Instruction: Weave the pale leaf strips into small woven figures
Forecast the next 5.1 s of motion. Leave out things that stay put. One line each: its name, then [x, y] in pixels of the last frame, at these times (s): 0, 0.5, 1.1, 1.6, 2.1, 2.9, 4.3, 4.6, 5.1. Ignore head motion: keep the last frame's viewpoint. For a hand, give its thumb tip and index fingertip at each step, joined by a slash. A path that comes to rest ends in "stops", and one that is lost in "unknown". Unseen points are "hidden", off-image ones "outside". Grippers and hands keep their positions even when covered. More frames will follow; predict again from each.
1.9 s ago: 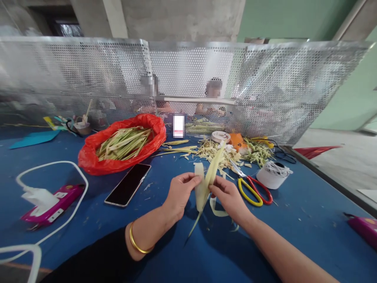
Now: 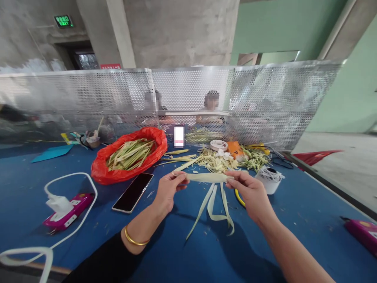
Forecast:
pale leaf strip bundle: [205, 178] [204, 183] [217, 185] [211, 192] [209, 201] [201, 213] [201, 211] [199, 209] [201, 216]
narrow pale leaf strip: [226, 206] [226, 206] [226, 206] [226, 206] [226, 206] [231, 208] [199, 220] [196, 221] hidden
left hand: [188, 173]/[186, 175] [183, 182]/[181, 185] [218, 186]/[220, 197] [203, 198]/[202, 211] [210, 186]/[214, 187] [209, 186]/[213, 191] [216, 186]/[216, 191] [214, 186]/[213, 192] [220, 194]/[221, 201]
right hand: [228, 178]/[226, 174] [233, 177]/[230, 182] [220, 182]/[219, 184] [228, 177]/[230, 183] [226, 180]/[226, 185] [227, 191]/[228, 196] [216, 188]/[214, 187] [215, 192]/[213, 193] [222, 193]/[220, 199]

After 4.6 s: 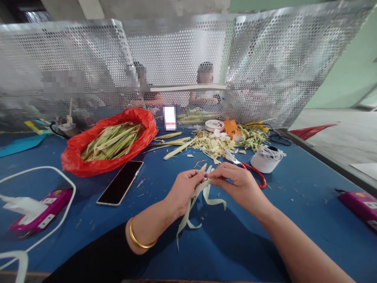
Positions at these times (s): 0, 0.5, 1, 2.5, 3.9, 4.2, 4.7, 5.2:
pale leaf strip bundle: [193, 198] [196, 205] [196, 205] [188, 198] [191, 197] [192, 198] [194, 204] [195, 202]
narrow pale leaf strip: [203, 168] [203, 168] [203, 168] [204, 183] [212, 171] [212, 172] [202, 199] hidden
curled pale leaf strip: [209, 201] [209, 201] [209, 201] [209, 201] [209, 201] [209, 201] [209, 193] [210, 187]
left hand: [209, 172]/[209, 177] [217, 180]/[218, 187] [213, 180]/[219, 188] [201, 171]/[205, 177] [203, 172]/[206, 176] [202, 171]/[207, 175] [209, 177]/[214, 184] [214, 180]/[219, 186]
right hand: [211, 179]/[209, 180] [218, 178]/[216, 185] [216, 175]/[215, 170] [216, 175]/[212, 179] [223, 166]/[219, 165] [224, 167]/[221, 169] [213, 183]/[213, 184] [215, 177]/[215, 168]

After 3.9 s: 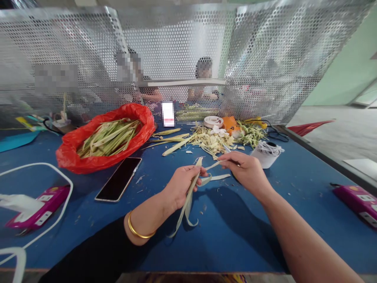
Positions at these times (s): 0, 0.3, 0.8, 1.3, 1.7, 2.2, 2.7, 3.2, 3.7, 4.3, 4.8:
pale leaf strip bundle: [190, 193] [191, 193] [193, 199] [194, 197] [190, 189] [186, 184] [202, 181] [200, 188] [202, 188] [194, 173] [184, 164]
narrow pale leaf strip: [211, 167] [210, 167] [201, 194] hidden hidden hidden hidden hidden hidden hidden hidden
curled pale leaf strip: [216, 178] [216, 178] [213, 178] [210, 178] [209, 179] [208, 170] [207, 176] hidden hidden hidden hidden
left hand: [202, 168]/[205, 171] [201, 167]/[206, 171] [208, 173]/[213, 179] [213, 175]/[218, 181] [202, 164]/[204, 169] [197, 157]/[199, 161] [210, 170]/[212, 178] [212, 172]/[214, 180] [214, 173]/[215, 181] [198, 156]/[201, 163] [175, 149]/[177, 152]
right hand: [221, 162]/[218, 160] [222, 162]/[220, 164] [212, 178]/[212, 179] [214, 172]/[214, 163] [217, 175]/[216, 173] [221, 171]/[219, 172] [213, 168]/[215, 163] [214, 167]/[217, 162] [212, 169]/[210, 168] [198, 178]/[191, 162] [200, 175]/[194, 185]

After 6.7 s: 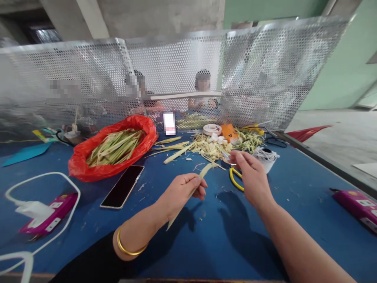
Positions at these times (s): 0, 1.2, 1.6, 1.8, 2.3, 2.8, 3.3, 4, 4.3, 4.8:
pale leaf strip bundle: [191, 191] [206, 195] [204, 197] [203, 199] [201, 193] [200, 194] [193, 195] [199, 201] [195, 201] [193, 202]
left hand: [205, 177]/[207, 188] [222, 177]/[219, 183] [223, 177]/[221, 185] [223, 177]/[221, 185] [203, 163]/[205, 162] [194, 164]/[200, 163] [201, 165]/[203, 169] [217, 180]/[216, 193] [207, 173]/[209, 178] [200, 174]/[204, 176]
right hand: [232, 153]/[227, 156] [217, 173]/[216, 174] [215, 172]/[219, 178] [217, 170]/[221, 179] [196, 190]/[195, 201] [194, 189]/[197, 201] [196, 194]/[196, 196] [210, 173]/[215, 181] [218, 166]/[214, 170] [239, 157]/[239, 162]

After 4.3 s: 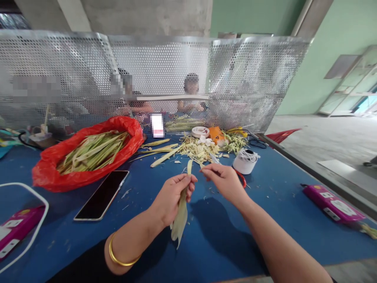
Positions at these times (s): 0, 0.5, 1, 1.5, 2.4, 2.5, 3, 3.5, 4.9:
pale leaf strip bundle: [183, 206] [180, 208] [179, 210] [203, 230] [185, 208] [184, 208] [183, 206] [182, 208] [177, 187]
red and yellow scissors: [237, 175] [237, 175] [237, 175] [237, 175] [227, 175] [234, 181] [259, 194] [245, 181] [230, 198]
thin white twist tie: hidden [247, 156] [269, 145] [234, 202] [203, 175] [202, 175] [198, 175] [198, 178] hidden
left hand: [194, 177]/[196, 182] [188, 178]/[192, 179] [188, 177]/[191, 179] [217, 196]/[220, 201] [193, 179]/[197, 180] [192, 179]/[196, 179] [190, 178]/[194, 178] [189, 177]/[193, 178] [185, 185]/[184, 192]
right hand: [205, 169]/[202, 173] [225, 160]/[226, 164] [277, 146]/[275, 150] [238, 219]/[232, 221] [232, 184]/[227, 171] [238, 188]/[232, 174] [253, 187]/[249, 190] [234, 174]/[237, 177] [187, 177]/[185, 183]

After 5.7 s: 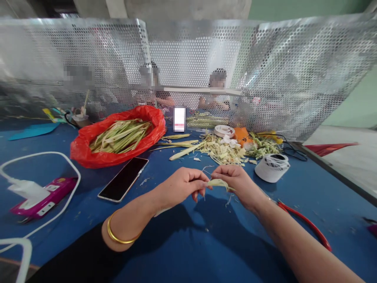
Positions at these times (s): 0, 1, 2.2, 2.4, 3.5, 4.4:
pale leaf strip bundle: [206, 186] [200, 178] [200, 173] [196, 180] [197, 175] [188, 179]
thin white twist tie: [229, 200] hidden [199, 179] [200, 179] [204, 178] [199, 174]
left hand: [209, 185]/[210, 190] [201, 178]/[204, 182] [198, 172]/[202, 176] [199, 178]/[202, 184] [199, 175]/[200, 179] [198, 167]/[199, 170]
right hand: [210, 176]/[212, 183] [209, 182]/[205, 189] [202, 191]/[200, 201] [206, 184]/[205, 196] [209, 182]/[206, 192] [203, 186]/[202, 196]

